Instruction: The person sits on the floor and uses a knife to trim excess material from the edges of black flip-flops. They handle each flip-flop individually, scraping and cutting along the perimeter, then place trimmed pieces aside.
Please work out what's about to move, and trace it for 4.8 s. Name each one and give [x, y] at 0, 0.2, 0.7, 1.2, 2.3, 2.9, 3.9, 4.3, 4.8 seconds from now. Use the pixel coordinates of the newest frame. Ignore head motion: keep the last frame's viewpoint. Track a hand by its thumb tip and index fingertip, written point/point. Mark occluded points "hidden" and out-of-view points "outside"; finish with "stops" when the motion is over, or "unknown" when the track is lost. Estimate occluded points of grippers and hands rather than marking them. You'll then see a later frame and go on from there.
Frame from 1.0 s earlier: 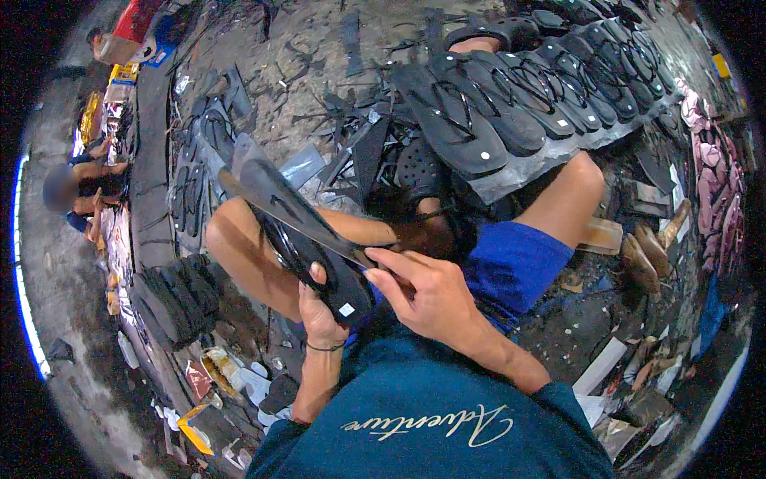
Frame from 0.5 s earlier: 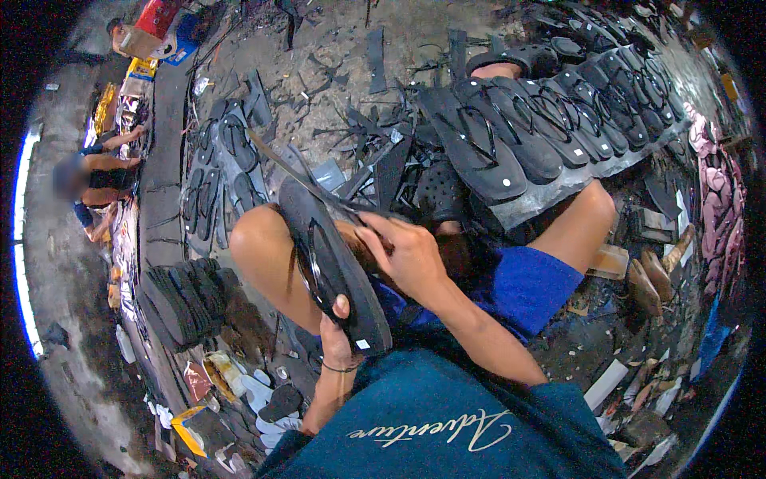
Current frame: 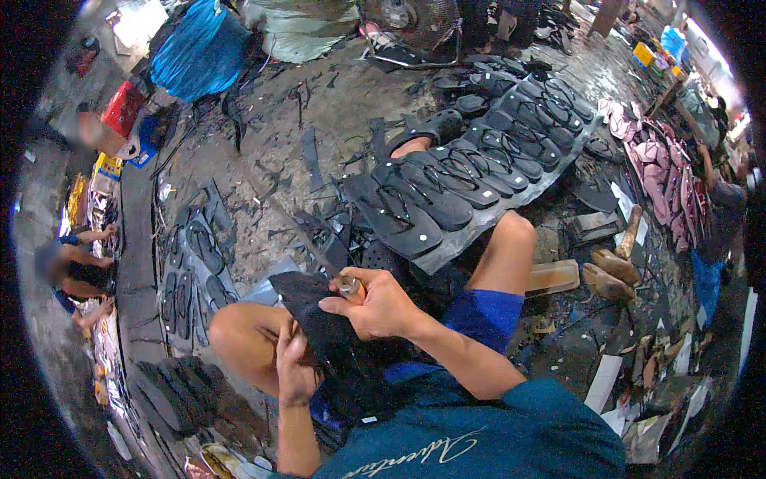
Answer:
long curved knife: [314, 249] [363, 254] [353, 355] [317, 338] [349, 292] [367, 359] [293, 319] [260, 293] [430, 152]
black flip-flop: [333, 341] [308, 339] [305, 371] [322, 365] [317, 305] [297, 322] [297, 326] [284, 325] [358, 165]
left hand: [314, 337]/[316, 316] [284, 307]/[287, 296] [288, 340]/[294, 330] [336, 350]/[342, 339] [325, 305]/[335, 297] [303, 337]/[327, 332] [296, 341]/[322, 340] [275, 339]/[300, 332] [342, 259]/[357, 254]
right hand: [325, 308]/[335, 293] [388, 301]/[385, 278] [413, 377]/[408, 356] [390, 341]/[384, 325] [401, 335]/[399, 318] [421, 383]/[418, 362] [351, 342]/[340, 320] [310, 317]/[301, 291] [408, 210]/[409, 221]

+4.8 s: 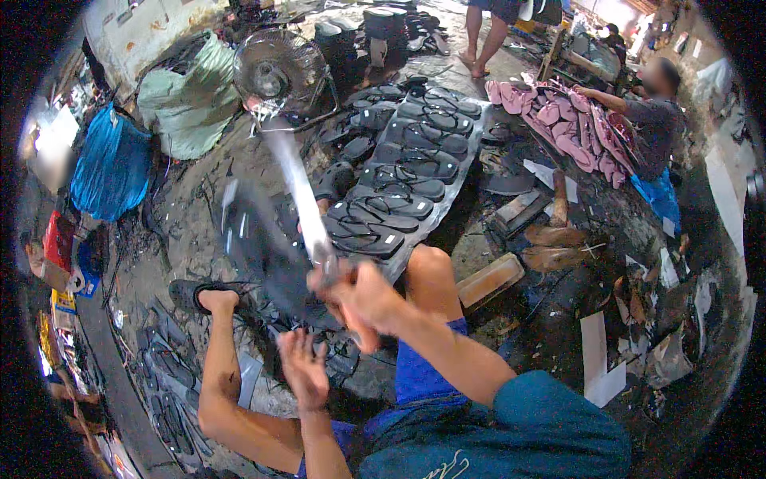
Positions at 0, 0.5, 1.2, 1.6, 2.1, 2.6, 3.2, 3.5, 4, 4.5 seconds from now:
long curved knife: [311, 228] [388, 304] [317, 350] [332, 356] [322, 349] [327, 315] [337, 250] [310, 326] [325, 434] [248, 377]
black flip-flop: [357, 239] [259, 302] [240, 347] [255, 356] [266, 359] [261, 377] [253, 381] [236, 424] [264, 451] [260, 434]
rubber sheet of black flip-flops: [405, 174] [357, 226] [305, 271] [303, 274] [304, 272] [327, 265] stops
left hand: [285, 345]/[298, 334] [273, 311]/[283, 301] [263, 361]/[273, 351] [280, 367]/[292, 357] [290, 371]/[302, 360] [297, 411]/[288, 393] [178, 423]/[141, 416] [193, 418]/[196, 400] [228, 437]/[237, 426] [245, 422]/[230, 406]
right hand: [311, 290]/[319, 297] [402, 369]/[397, 343] [367, 399]/[372, 384] [348, 380]/[363, 372] [332, 362]/[319, 346] [272, 357]/[278, 329] [333, 349]/[330, 335] [342, 399]/[338, 384] [386, 431]/[369, 419] [269, 377]/[260, 364]

